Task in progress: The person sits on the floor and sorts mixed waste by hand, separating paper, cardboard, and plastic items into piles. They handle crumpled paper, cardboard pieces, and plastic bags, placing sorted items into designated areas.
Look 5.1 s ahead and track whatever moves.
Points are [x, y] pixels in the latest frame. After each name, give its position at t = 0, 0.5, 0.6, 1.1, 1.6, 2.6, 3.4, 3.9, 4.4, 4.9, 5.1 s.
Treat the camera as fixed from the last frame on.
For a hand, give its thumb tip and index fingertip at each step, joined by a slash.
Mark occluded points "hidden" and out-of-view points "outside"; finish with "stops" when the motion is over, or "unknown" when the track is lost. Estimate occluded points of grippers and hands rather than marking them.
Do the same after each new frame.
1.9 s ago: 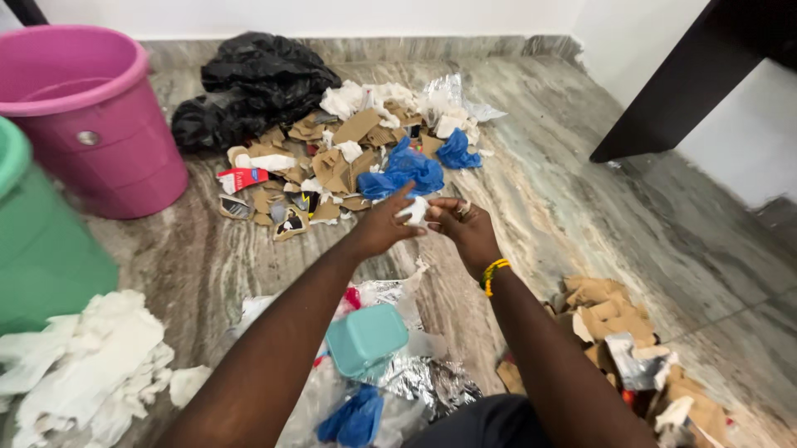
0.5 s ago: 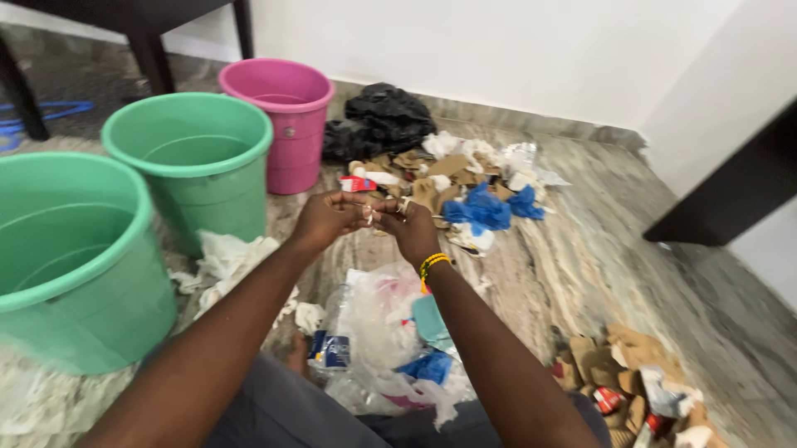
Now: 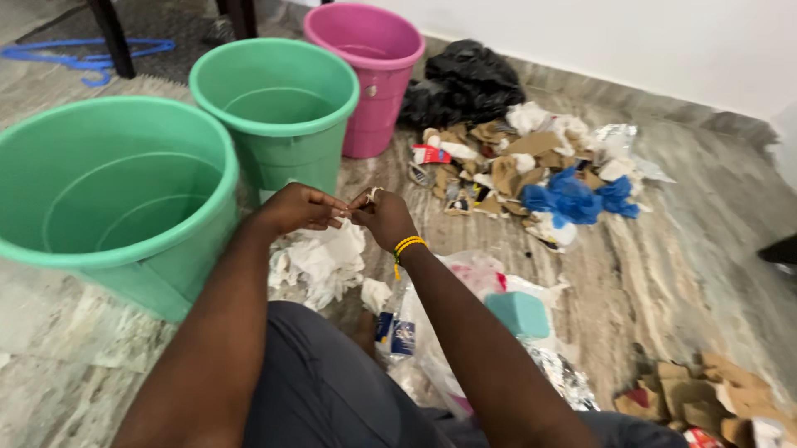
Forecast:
heap of crumpled white tissue: [321, 261] [324, 260] [327, 261] [319, 255] [320, 254] [318, 251] [330, 252] [301, 243] [315, 241] stops
left hand: [333, 212]/[343, 211] [318, 259]/[317, 235] [316, 264]/[317, 233] [316, 261]/[316, 231] [299, 262]/[288, 238] [307, 249]/[288, 240] [321, 221]/[302, 223] [374, 241]/[373, 215] [380, 305]/[378, 283] [366, 287]/[373, 281] [360, 294]/[366, 280]
right hand: [352, 213]/[353, 209] [359, 267]/[340, 237] [375, 296]/[341, 243] [349, 261]/[335, 235] [339, 252]/[337, 245] [335, 282]/[324, 252] [359, 280]/[342, 237] [381, 278]/[378, 253] [411, 264]/[409, 253] [422, 258]/[419, 251] [429, 256]/[427, 249]

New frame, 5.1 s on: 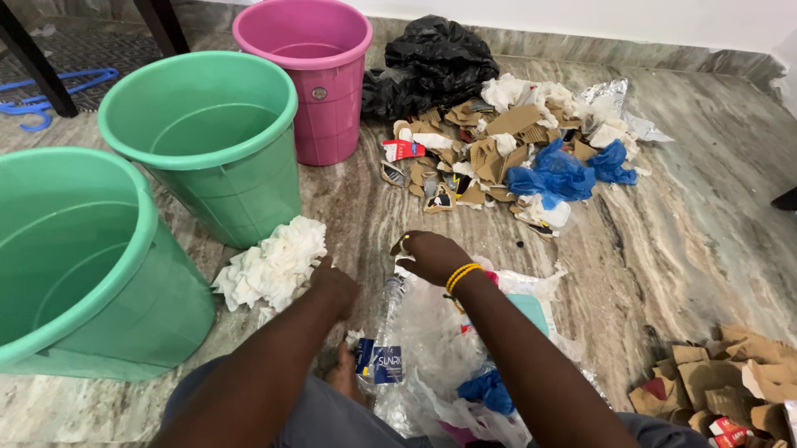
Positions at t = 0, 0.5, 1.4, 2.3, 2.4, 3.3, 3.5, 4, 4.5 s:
cardboard scrap with black and white print: [438, 199] [438, 199] [446, 197] [453, 199] [465, 195] [751, 349] [785, 376] [783, 389] [789, 370]
left hand: [337, 311]/[344, 293] [351, 330]/[356, 322] [432, 198]/[426, 181] [447, 203]/[450, 194] [459, 196]/[464, 189] [749, 344]/[746, 332] [783, 375]/[777, 362] [768, 379]/[772, 372] [769, 384]/[773, 359]
right hand: [399, 264]/[397, 256] [418, 262]/[414, 255] [461, 225]/[456, 207] [457, 197]/[462, 189] [469, 198]/[478, 190] outside outside outside outside

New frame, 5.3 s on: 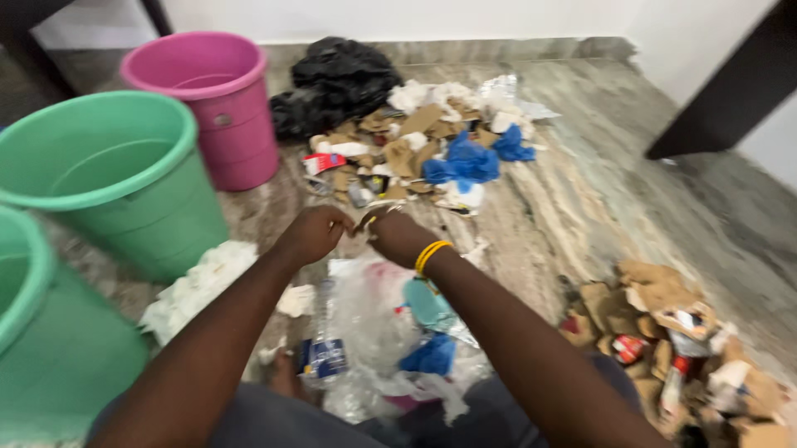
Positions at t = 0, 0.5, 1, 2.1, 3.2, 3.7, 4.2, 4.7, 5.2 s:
cardboard scrap with grey striped print: [319, 185] [319, 185] [319, 185] [319, 176] [428, 173] [640, 244] [682, 291] [692, 306] [691, 315]
left hand: [340, 229]/[351, 230] [290, 278]/[292, 273] [292, 255]/[301, 246] [306, 199]/[302, 170] [424, 169]/[422, 170] [631, 247]/[640, 242] [667, 297]/[662, 288] [682, 312]/[675, 305] [699, 324]/[699, 303]
right hand: [369, 244]/[364, 235] [295, 309]/[298, 294] [310, 270]/[305, 271] [330, 198]/[324, 188] [448, 170]/[450, 165] [687, 239]/[674, 229] [720, 283]/[708, 276] [721, 293]/[706, 287] [715, 305]/[705, 294]

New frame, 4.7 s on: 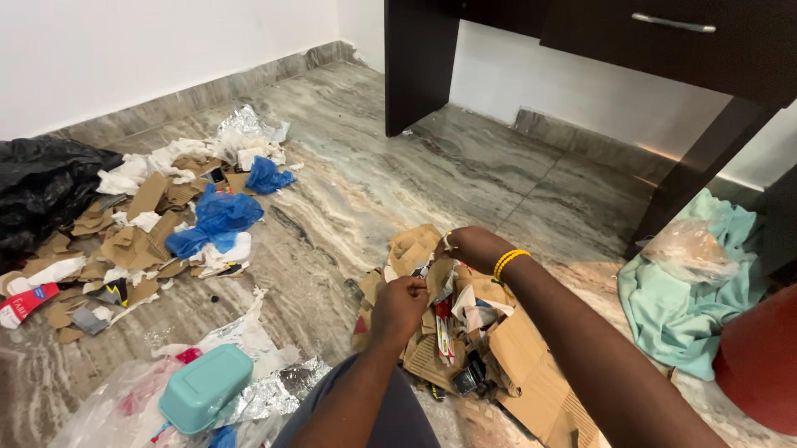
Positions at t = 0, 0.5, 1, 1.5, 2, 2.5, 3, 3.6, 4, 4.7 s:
large torn brown cardboard pieces: [135, 245] [135, 245] [135, 245] [135, 245] [135, 245] [135, 245] [135, 245] [135, 245] [138, 250] [110, 239]
left hand: [425, 292]/[422, 286] [438, 296]/[433, 276] [441, 291]/[440, 277] [447, 299]/[448, 274] [356, 287]/[354, 242] [137, 327]/[150, 296] [88, 334]/[100, 309] [103, 322]/[76, 274] [109, 325]/[80, 278] [108, 302]/[66, 273]
right hand: [447, 256]/[438, 256] [454, 266]/[446, 259] [462, 275]/[444, 268] [460, 274]/[448, 268] [378, 262]/[373, 248] [201, 311]/[188, 286] [149, 336]/[143, 307] [160, 296]/[170, 266] [157, 274]/[161, 244] [147, 281]/[158, 255]

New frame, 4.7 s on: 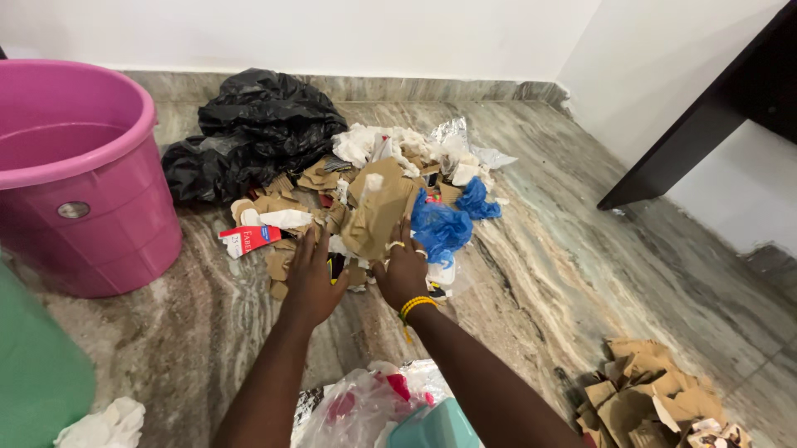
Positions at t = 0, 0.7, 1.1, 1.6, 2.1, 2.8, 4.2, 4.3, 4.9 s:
large torn brown cardboard pieces: [376, 212] [387, 233] [467, 257] [608, 315] [721, 395] [690, 408] [666, 386] stops
left hand: [347, 273]/[326, 228] [342, 241]/[338, 218] [432, 263]/[432, 243] [623, 356]/[601, 307] [738, 436]/[728, 405] [706, 446]/[689, 415] outside/[722, 395] [684, 435]/[700, 379] [494, 374]/[517, 312]
right hand: [377, 263]/[394, 240] [427, 260]/[448, 234] [499, 298]/[501, 242] [633, 349]/[631, 316] outside outside outside outside/[759, 422] [554, 387]/[546, 332]

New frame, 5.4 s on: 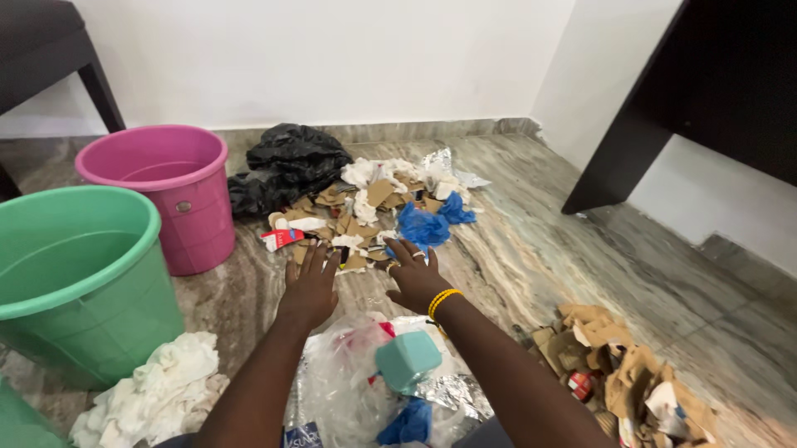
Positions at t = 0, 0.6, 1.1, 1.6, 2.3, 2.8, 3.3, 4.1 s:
cardboard scraps with black and yellow print: [342, 256] [342, 256] [342, 256] [343, 261] [362, 241] [349, 254] [383, 262] [441, 297]
left hand: [334, 295]/[336, 252] [326, 288]/[329, 252] [306, 296]/[311, 263] [303, 304]/[300, 268] [313, 298]/[299, 263] [340, 251]/[346, 260] [376, 267]/[379, 267] [416, 297]/[430, 295]
right hand: [390, 297]/[379, 268] [369, 305]/[361, 279] [371, 305]/[367, 277] [340, 282]/[354, 269] [368, 247]/[377, 242] [357, 261]/[377, 253] [390, 270]/[395, 265] [447, 307]/[459, 293]

